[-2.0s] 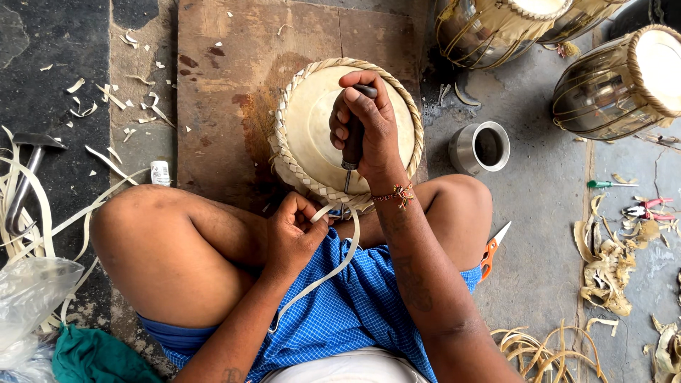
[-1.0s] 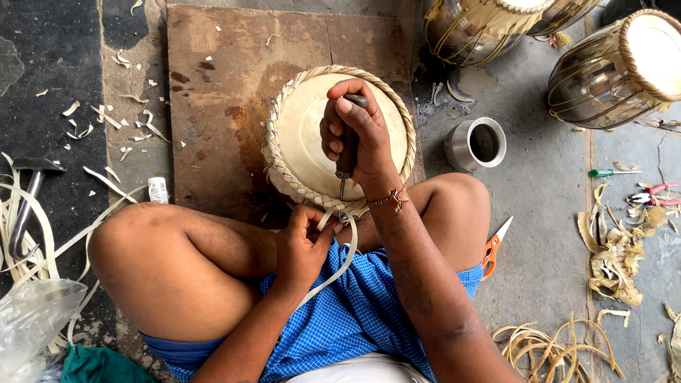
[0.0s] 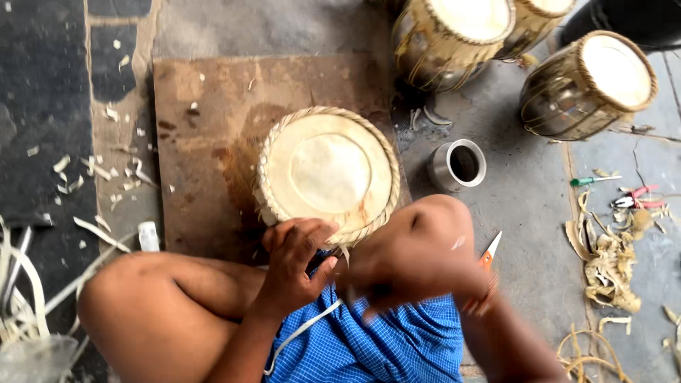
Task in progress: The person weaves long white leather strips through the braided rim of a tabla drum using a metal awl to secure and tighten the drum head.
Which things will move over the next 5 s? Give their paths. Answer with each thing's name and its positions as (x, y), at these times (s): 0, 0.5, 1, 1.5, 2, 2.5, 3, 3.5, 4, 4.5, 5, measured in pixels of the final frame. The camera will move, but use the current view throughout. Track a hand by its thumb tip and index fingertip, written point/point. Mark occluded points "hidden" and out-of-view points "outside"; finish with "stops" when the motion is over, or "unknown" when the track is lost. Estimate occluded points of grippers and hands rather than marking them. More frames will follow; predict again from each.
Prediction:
metal awl with dark wooden handle: (367, 289) (366, 245) (366, 245) (366, 245) (451, 222) (493, 153) (461, 142) (317, 102) (303, 106) (316, 141) (312, 197)
long white leather strip: (317, 317) (317, 317) (336, 295) (322, 308) stops
left hand: (333, 258)/(336, 227) (324, 245)/(327, 217) (331, 239)/(330, 230) (331, 240)/(331, 226) (327, 235)/(321, 216) (326, 223)/(320, 220) (325, 225)/(321, 224) (324, 222)/(320, 219) (314, 202)/(308, 208) (310, 189)/(302, 191) (327, 238)/(311, 213)
right hand: (362, 288)/(343, 266) (349, 238)/(349, 219) (339, 231)/(346, 220) (381, 211)/(386, 208) (432, 247)/(436, 224) (473, 163)/(487, 153) (532, 133)/(547, 111) (371, 138)/(358, 125) (323, 87)/(315, 93) (300, 117)/(306, 141) (348, 233)/(356, 232)

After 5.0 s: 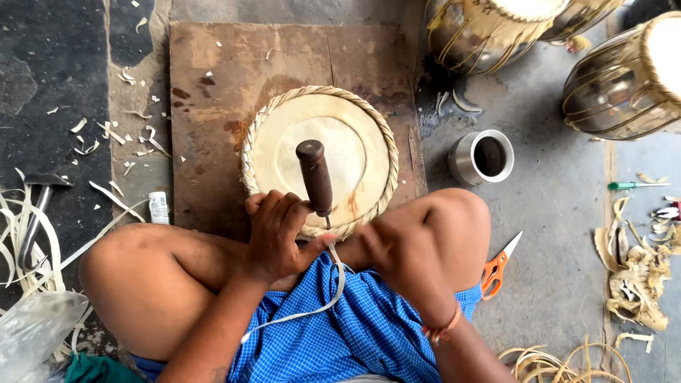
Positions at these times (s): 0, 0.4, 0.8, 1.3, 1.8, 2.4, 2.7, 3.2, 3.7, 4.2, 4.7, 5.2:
metal awl with dark wooden handle: (318, 186) (318, 186) (318, 186) (318, 186) (318, 186) (318, 186) (318, 186) (318, 186) (318, 186) (333, 185) (316, 176) (382, 272)
long white leather strip: (325, 306) (317, 342) (336, 348) (336, 327) (299, 339) (302, 331) (307, 331) (320, 328) (332, 327) (332, 314) (334, 293) (322, 279)
left hand: (332, 233)/(317, 207) (330, 251)/(310, 216) (318, 255)/(323, 267) (308, 265)/(323, 260) (331, 277)/(334, 262) (320, 257)/(321, 253) (321, 254)/(322, 251) (324, 252)/(325, 247) (331, 250)/(331, 246) (323, 245)/(310, 242) (333, 246)/(343, 231) (334, 246)/(334, 230)
right hand: (354, 228)/(363, 227) (317, 280)/(323, 276) (329, 303)/(324, 313) (403, 274)/(395, 268) (335, 273)/(339, 260) (348, 255)/(351, 246) (343, 260)/(341, 247) (340, 256)/(345, 245) (345, 245)/(359, 235) (322, 157)/(318, 130) (306, 156)/(315, 121) (373, 288)/(347, 247)

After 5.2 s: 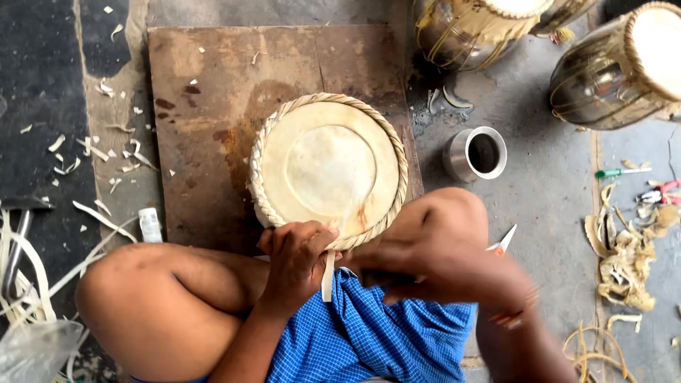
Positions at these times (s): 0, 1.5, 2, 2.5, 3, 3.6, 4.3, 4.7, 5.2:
metal awl with dark wooden handle: (388, 277) hidden (393, 251) (393, 251) (421, 265) (434, 213) (440, 249) (423, 294) (383, 304)
long white leather strip: (328, 285) (445, 201) (405, 291) (364, 156) stops
left hand: (337, 249)/(338, 234) (340, 248)/(341, 234) (345, 244)/(335, 233) (352, 245)/(352, 228) (350, 249)/(355, 228) (354, 246)/(357, 227) (351, 250)/(349, 245) (350, 249)/(349, 245) (352, 248)/(353, 225)
right hand: (379, 294)/(353, 252) (354, 253)/(368, 227) (346, 223)/(354, 220) (419, 211)/(411, 212) (411, 291)/(416, 236) (469, 220)/(488, 187) (454, 272)/(417, 244) (420, 311)/(411, 273) (393, 309)/(380, 275)

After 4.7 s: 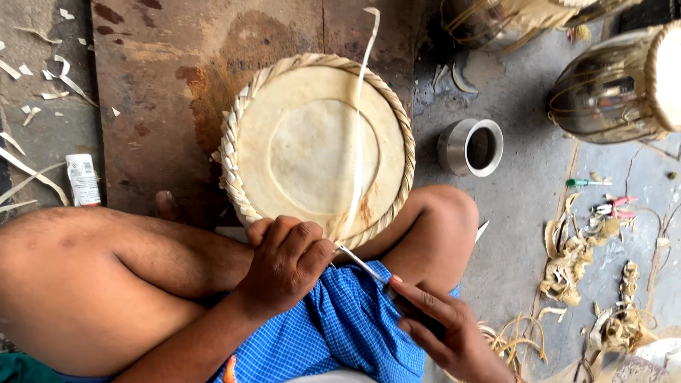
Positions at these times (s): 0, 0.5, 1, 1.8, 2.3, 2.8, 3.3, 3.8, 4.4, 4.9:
metal awl with dark wooden handle: (406, 303) (363, 309) (387, 338) (388, 344) (390, 335) (368, 313) (358, 316) (360, 317) (362, 317) (390, 352)
left hand: (330, 249)/(330, 246) (334, 250)/(338, 226) (334, 235)/(333, 230) (342, 254)/(337, 238) (333, 240)/(327, 234) (323, 238)/(322, 231) (323, 237)/(317, 232) (325, 238)/(320, 235) (322, 229)/(318, 226) (330, 232)/(322, 230)
right hand: (400, 318)/(394, 276) (371, 312)/(358, 272) (379, 290)/(366, 274) (346, 259)/(348, 250) (344, 308)/(352, 252) (335, 299)/(335, 263) (328, 301)/(329, 265) (326, 299)/(326, 262) (325, 297)/(326, 261) (336, 290)/(354, 250)

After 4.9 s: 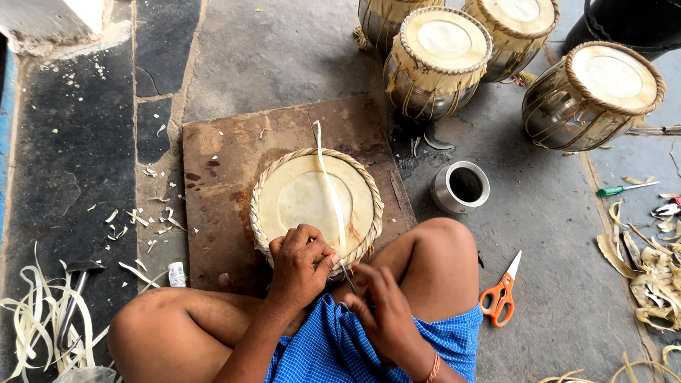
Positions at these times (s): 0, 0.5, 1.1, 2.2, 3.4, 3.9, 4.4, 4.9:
metal awl with dark wooden handle: (363, 309) (379, 321) (379, 321) (379, 321) (331, 322) (403, 261) (365, 210) (379, 250)
left hand: (336, 258)/(330, 257) (340, 256)/(335, 251) (343, 271)/(339, 259) (321, 279)/(321, 266) (334, 284)/(323, 265) (337, 278)/(333, 264) stops
right hand: (344, 298)/(353, 265) (348, 258)/(353, 253) (355, 261)/(362, 253) (340, 291)/(343, 291) (365, 326)/(355, 305) (420, 274)/(414, 243) (404, 209)/(412, 179) (396, 268)/(384, 248)

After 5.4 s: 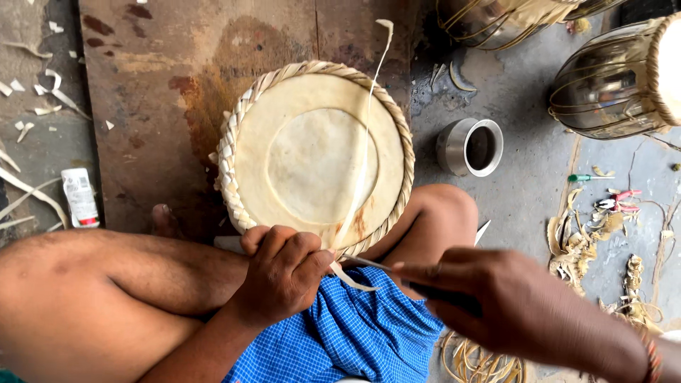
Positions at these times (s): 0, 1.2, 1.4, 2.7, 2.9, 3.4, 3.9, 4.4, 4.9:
metal awl with dark wooden handle: (426, 287) (352, 325) (352, 325) (352, 325) (352, 325) (349, 317) (346, 317) (347, 319) (384, 358)
long white leather strip: (364, 149) (364, 149) (425, 243) (427, 283) (427, 283) (415, 281) (418, 281) (415, 270) (412, 274)
left hand: (335, 263)/(333, 256) (342, 239)/(336, 234) (342, 243)/(339, 239) unknown
right hand: (437, 308)/(403, 273) (383, 291)/(355, 276) (392, 227)/(355, 258) (353, 308)/(353, 286) (377, 319)/(392, 273) (339, 339)/(335, 284) (336, 340)/(332, 285) (338, 339)/(329, 287) (383, 372)/(362, 355)

